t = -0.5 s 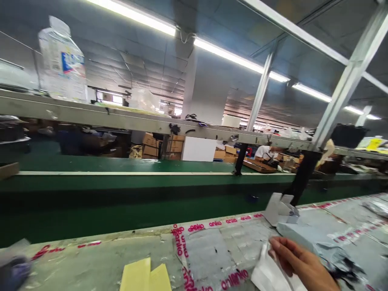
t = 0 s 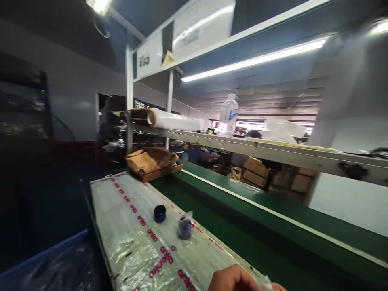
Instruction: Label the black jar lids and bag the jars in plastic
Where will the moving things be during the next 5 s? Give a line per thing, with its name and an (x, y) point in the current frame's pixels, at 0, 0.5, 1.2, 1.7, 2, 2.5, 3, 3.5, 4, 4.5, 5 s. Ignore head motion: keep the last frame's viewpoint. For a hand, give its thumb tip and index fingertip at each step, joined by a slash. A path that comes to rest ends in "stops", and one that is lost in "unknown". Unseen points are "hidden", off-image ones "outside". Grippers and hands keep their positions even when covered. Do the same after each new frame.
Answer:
blue jar with black lid: (159, 213) (159, 213) (159, 213) (159, 213) (159, 213) (159, 213) (156, 220) (156, 222) (155, 213) (158, 223) (161, 229)
small clear plastic bag: outside (183, 265) (155, 218) (160, 200) (159, 208) (159, 213) (158, 216) (158, 218) (157, 214) (160, 223) (164, 229)

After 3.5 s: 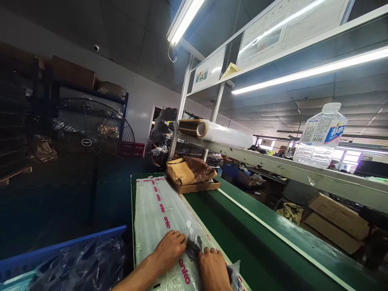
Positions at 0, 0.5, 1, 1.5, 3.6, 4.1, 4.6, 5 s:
blue jar with black lid: (193, 248) (194, 237) (199, 257) (203, 269) hidden outside outside outside
small clear plastic bag: (193, 242) (194, 237) (199, 255) (203, 266) hidden outside outside outside
left hand: (181, 247)/(182, 252) (188, 227)/(186, 231) (190, 236)/(189, 245) (207, 288)/(207, 262) unknown
right hand: (202, 261)/(201, 258) (201, 238)/(205, 238) (215, 244)/(211, 246) (213, 260)/(207, 265) unknown

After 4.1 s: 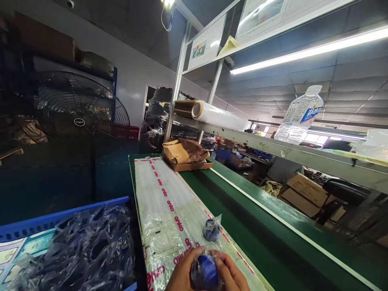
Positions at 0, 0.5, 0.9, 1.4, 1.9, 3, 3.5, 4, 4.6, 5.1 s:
blue jar with black lid: (205, 272) (207, 275) (208, 282) (208, 283) (207, 275) (206, 281) (205, 283) (207, 285) (210, 287) (214, 288)
small clear plastic bag: (205, 270) (208, 273) (210, 281) (211, 280) (209, 279) (206, 281) (205, 280) (206, 283) (204, 282) (204, 280)
left hand: outside/(203, 249) outside/(202, 249) outside/(210, 265) outside/(214, 265) outside/(201, 261) (196, 262)/(195, 269) (203, 266)/(196, 272) (200, 262)/(194, 265) (196, 260)/(193, 263) (197, 256)/(193, 259)

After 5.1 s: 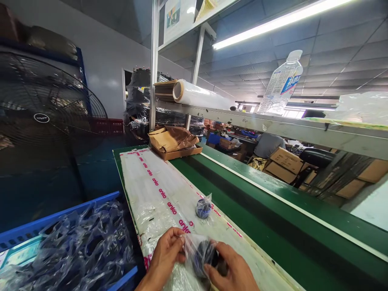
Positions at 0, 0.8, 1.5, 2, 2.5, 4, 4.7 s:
small clear plastic bag: (197, 253) (199, 256) (195, 261) (198, 262) (202, 263) (203, 257) (200, 257)
left hand: (188, 235)/(186, 238) (192, 241)/(188, 228) (195, 245)/(195, 252) (211, 248)/(216, 258) (197, 289)/(213, 247) (202, 237)/(204, 233) (197, 252)/(200, 255)
right hand: (208, 265)/(207, 243) (212, 265)/(216, 254) (206, 269)/(202, 245) (206, 264)/(204, 239) unknown

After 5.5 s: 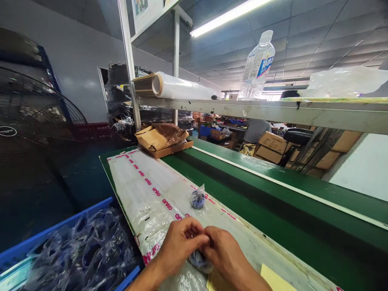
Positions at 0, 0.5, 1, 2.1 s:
black and blue jar in clear plastic: (197, 200) (203, 207) (195, 220) (191, 223)
blue jar with black lid: (199, 259) (208, 250) hidden (203, 240)
small clear plastic bag: (199, 258) (207, 249) hidden (203, 240)
left hand: (204, 231)/(202, 230) (207, 198)/(206, 199) (201, 201)/(198, 211) (198, 227)/(200, 219)
right hand: (205, 248)/(200, 248) (215, 241)/(213, 248) unknown

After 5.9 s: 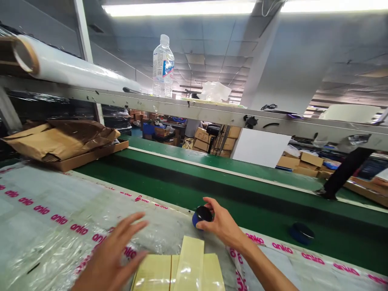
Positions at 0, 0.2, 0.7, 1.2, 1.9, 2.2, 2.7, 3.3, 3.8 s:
blue jar with black lid: (202, 217) (184, 228) (169, 235) stops
yellow label sheet: (190, 265) (190, 265) (190, 265) (188, 276) (171, 288) (171, 289) (170, 290) (166, 290) (164, 289)
left hand: (153, 251)/(154, 220) (179, 245)/(180, 208) (169, 246)/(173, 218) (166, 250)/(167, 225) (179, 261)/(175, 267) (178, 262)/(174, 268) (178, 259)/(171, 270) (174, 263)/(169, 266) (162, 248)/(165, 230)
right hand: (199, 223)/(202, 201) (188, 240)/(182, 210) (202, 237)/(201, 221) (199, 254)/(195, 239) (179, 259)/(179, 262) (179, 258)/(182, 269) (178, 257)/(179, 271) (183, 248)/(182, 260) (187, 233)/(185, 241)

